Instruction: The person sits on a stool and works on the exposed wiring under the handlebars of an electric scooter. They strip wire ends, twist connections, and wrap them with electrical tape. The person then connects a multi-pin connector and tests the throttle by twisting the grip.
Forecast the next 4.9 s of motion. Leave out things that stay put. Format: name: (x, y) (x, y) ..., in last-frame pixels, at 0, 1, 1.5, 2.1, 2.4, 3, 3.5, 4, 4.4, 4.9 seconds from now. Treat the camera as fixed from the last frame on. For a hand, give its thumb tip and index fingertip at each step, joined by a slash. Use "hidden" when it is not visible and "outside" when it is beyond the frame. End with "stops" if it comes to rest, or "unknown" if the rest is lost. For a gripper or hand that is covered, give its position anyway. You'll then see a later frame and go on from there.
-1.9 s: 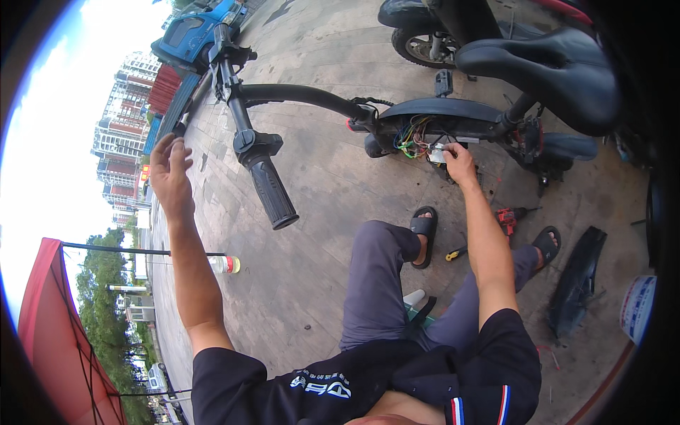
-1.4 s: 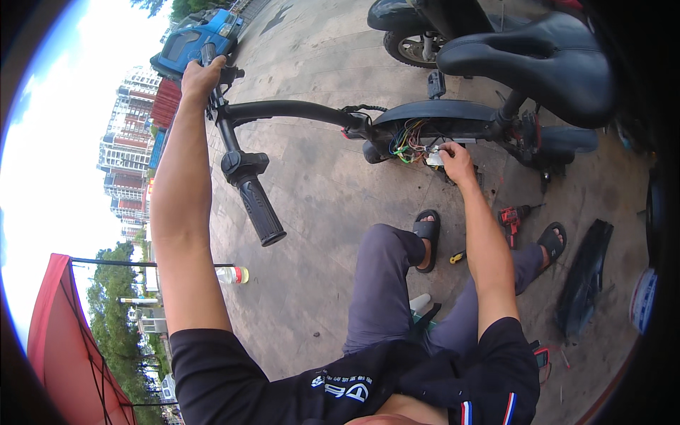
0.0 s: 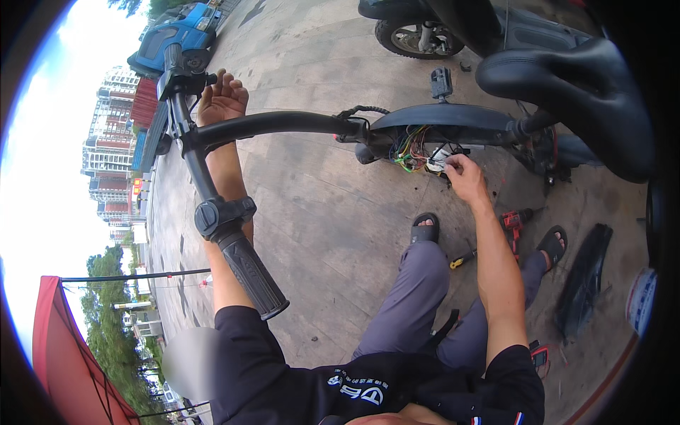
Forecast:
left hand: (204, 87)/(220, 73) (195, 87)/(197, 78) (201, 85)/(203, 77) (200, 160)/(201, 148) (174, 185)/(165, 163) (241, 278)/(205, 249) (199, 319)/(184, 268) (171, 239)/(171, 222) (215, 261)/(207, 244) (172, 182)/(181, 182)
right hand: (446, 167)/(448, 162) (442, 166)/(445, 162) (442, 166)/(444, 162) (444, 165)/(447, 159) (443, 171)/(445, 163) (457, 163)/(459, 154) (445, 165)/(447, 158) (441, 181)/(442, 173) (452, 184)/(456, 180) (363, 125)/(367, 124)

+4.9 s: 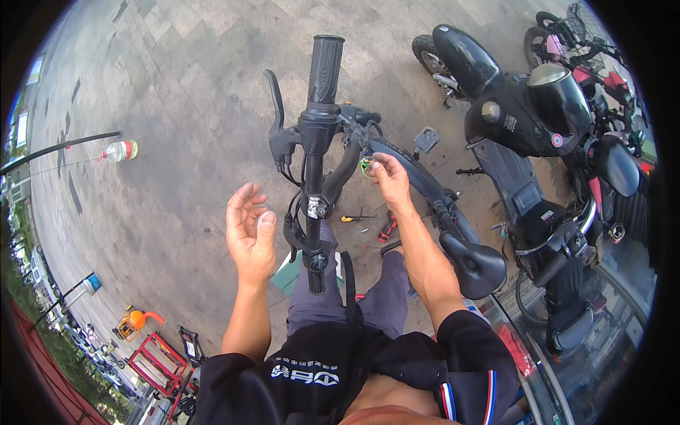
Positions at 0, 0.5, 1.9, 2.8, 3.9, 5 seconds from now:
black electric scooter: (398, 161) (398, 161) (405, 163) (411, 173) (424, 200) (415, 183)
left hand: (272, 213)/(249, 184) (280, 180)/(257, 147) (312, 127)/(281, 88) (273, 228)/(250, 205) (287, 265)/(258, 226) (271, 201)/(263, 185)
right hand: (374, 164)/(373, 156) (349, 133)/(334, 102) (343, 108)/(338, 98) (354, 108)/(349, 100) (366, 216)/(369, 213) (403, 230)/(407, 224)

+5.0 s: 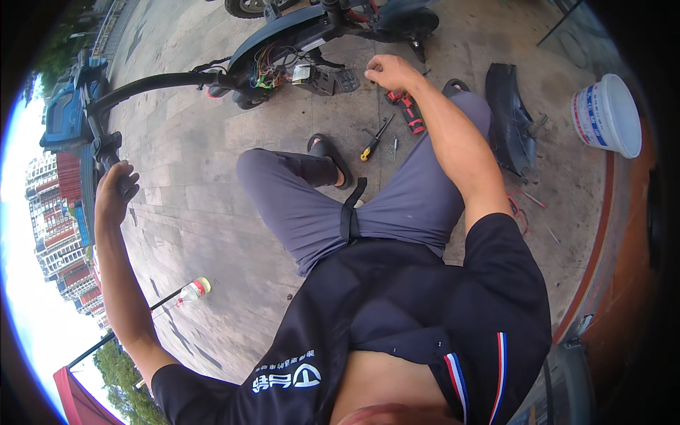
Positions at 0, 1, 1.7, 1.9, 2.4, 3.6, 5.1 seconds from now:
black electric scooter: (274, 33) (263, 36) (264, 36) (264, 36) (278, 30) (232, 18) (241, 36)
left hand: (120, 163)/(127, 164) (112, 157)/(108, 160) (69, 113)/(56, 126) (75, 46)/(58, 67) (135, 22)/(134, 33) unknown
right hand: (364, 73)/(368, 68) (348, 98)/(352, 93) (365, 100)/(368, 92) (372, 99)/(375, 92) (374, 104)/(378, 98) (368, 101)/(370, 94) (369, 100)/(371, 93)

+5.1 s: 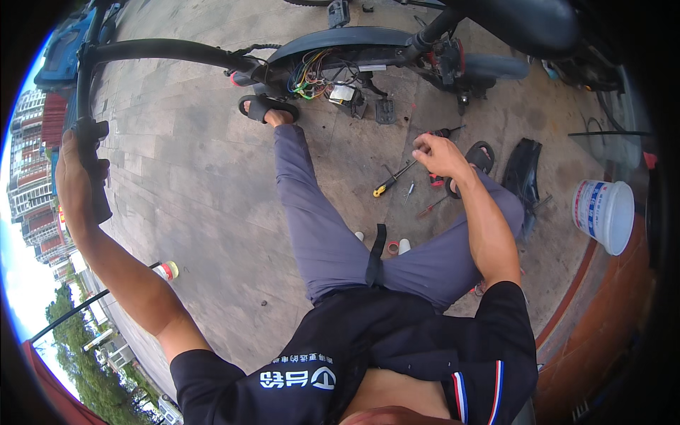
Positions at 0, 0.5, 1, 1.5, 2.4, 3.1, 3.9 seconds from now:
black electric scooter: (319, 40) (315, 42) (314, 44) (324, 42) (337, 41) (322, 43) (325, 41)
left hand: (69, 130)/(87, 134) (73, 131)/(82, 138) (72, 135)/(81, 141) (70, 133)/(84, 148) (75, 134)/(65, 116) (72, 141)/(64, 135) (79, 135)/(73, 137)

